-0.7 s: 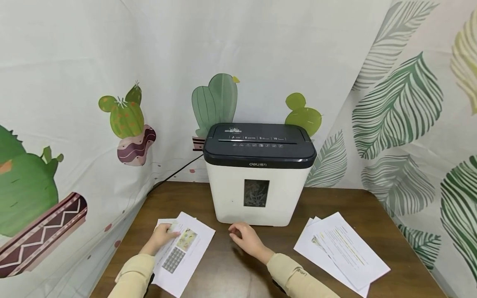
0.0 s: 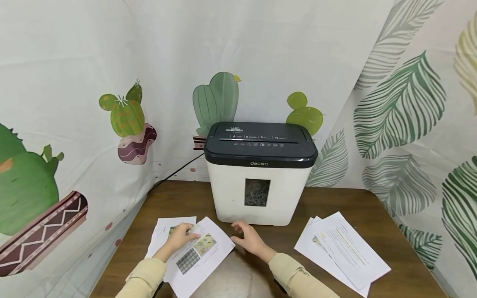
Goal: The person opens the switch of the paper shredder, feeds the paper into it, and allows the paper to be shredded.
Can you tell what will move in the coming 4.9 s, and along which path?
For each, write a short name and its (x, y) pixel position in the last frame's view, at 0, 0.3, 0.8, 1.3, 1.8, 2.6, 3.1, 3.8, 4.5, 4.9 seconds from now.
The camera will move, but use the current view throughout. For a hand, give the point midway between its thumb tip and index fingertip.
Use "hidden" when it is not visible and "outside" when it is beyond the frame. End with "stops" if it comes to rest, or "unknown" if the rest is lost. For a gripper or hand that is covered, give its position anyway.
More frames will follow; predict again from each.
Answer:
paper sheets with gray grid and yellowish pictures: (197, 256) (208, 258) (221, 262) (223, 262) (230, 256) (244, 240) (247, 238) (247, 237) (247, 232) (248, 227)
left hand: (200, 236) (209, 239) (226, 242) (230, 242) (225, 239) (220, 231) (229, 233) (232, 234) (231, 228) (233, 221)
right hand: (233, 233) (234, 235) (234, 245) (237, 250) (246, 245) (261, 235) (265, 234) (265, 234) (269, 231) (272, 226)

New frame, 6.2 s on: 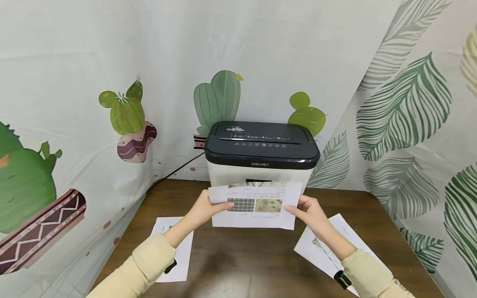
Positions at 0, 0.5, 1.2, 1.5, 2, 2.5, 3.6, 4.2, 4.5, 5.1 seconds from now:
paper sheets with gray grid and yellowish pictures: (255, 205) (258, 193) (258, 181) (260, 171) (265, 139) (264, 127) (264, 127) (263, 127) stops
left hand: (236, 201) (230, 190) (228, 177) (228, 169) (228, 136) (232, 120) (229, 117) (226, 119) (225, 122) (227, 127)
right hand: (286, 205) (292, 193) (298, 180) (304, 172) (311, 142) (306, 125) (306, 130) (305, 122) (302, 124) (302, 128)

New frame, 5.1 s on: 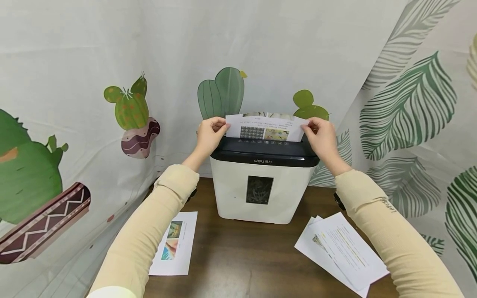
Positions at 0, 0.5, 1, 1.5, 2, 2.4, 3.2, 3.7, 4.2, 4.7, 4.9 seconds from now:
left hand: (231, 124) (233, 126) (235, 127) (232, 130) (228, 131) (218, 136) (199, 169) (184, 182) (174, 198) (173, 219) (173, 222)
right hand: (305, 127) (302, 129) (297, 132) (296, 135) (299, 139) (299, 144) (297, 166) (298, 188) (292, 204) (280, 215) (275, 220)

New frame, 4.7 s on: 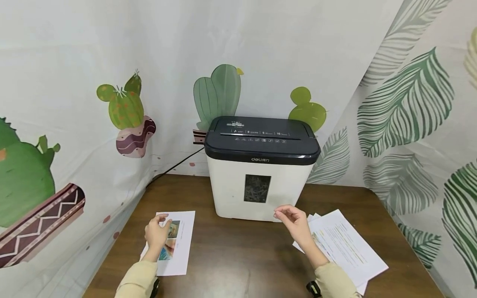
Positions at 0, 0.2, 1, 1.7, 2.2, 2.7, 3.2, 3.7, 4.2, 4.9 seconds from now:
paper sheets with blue-orange and green pictures: (171, 242) (171, 242) (172, 241) (174, 247) (182, 248) (190, 249) (203, 253) (217, 256) (225, 259) (232, 262)
left hand: (170, 219) (170, 222) (162, 232) (162, 236) unknown
right hand: (278, 214) (273, 219) (260, 235) (259, 235) (259, 236) (260, 237) (261, 236) (259, 238) (253, 246) (250, 250)

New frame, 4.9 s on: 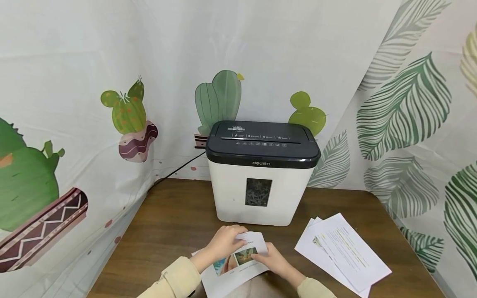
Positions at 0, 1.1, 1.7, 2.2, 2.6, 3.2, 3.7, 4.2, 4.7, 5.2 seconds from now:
paper sheets with blue-orange and green pictures: (233, 265) (249, 249) (255, 239) (255, 235) (254, 229) (256, 217) (260, 207) (261, 195) (263, 179) (261, 164)
left hand: (249, 238) (226, 229) (240, 237) (238, 231) (237, 226) (237, 214) (240, 203) (239, 191) (238, 174) (233, 160)
right hand: (251, 253) (268, 245) (273, 239) (275, 235) (280, 230) (284, 218) (290, 208) (293, 196) (297, 183) (297, 167)

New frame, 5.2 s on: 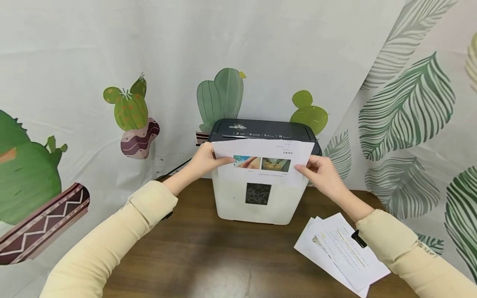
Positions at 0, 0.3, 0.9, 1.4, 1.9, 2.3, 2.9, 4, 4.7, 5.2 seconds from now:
paper sheets with blue-orange and green pictures: (262, 163) (260, 149) (261, 132) (264, 121) (265, 119) (263, 120) (263, 123) (263, 128) (264, 134) (263, 139)
left hand: (234, 159) (231, 147) (229, 127) (234, 115) (237, 114) (237, 117) (236, 116) (236, 125) (236, 130) (237, 130)
right hand: (298, 166) (297, 152) (300, 135) (302, 124) (301, 121) (299, 125) (302, 123) (302, 132) (300, 135) (297, 135)

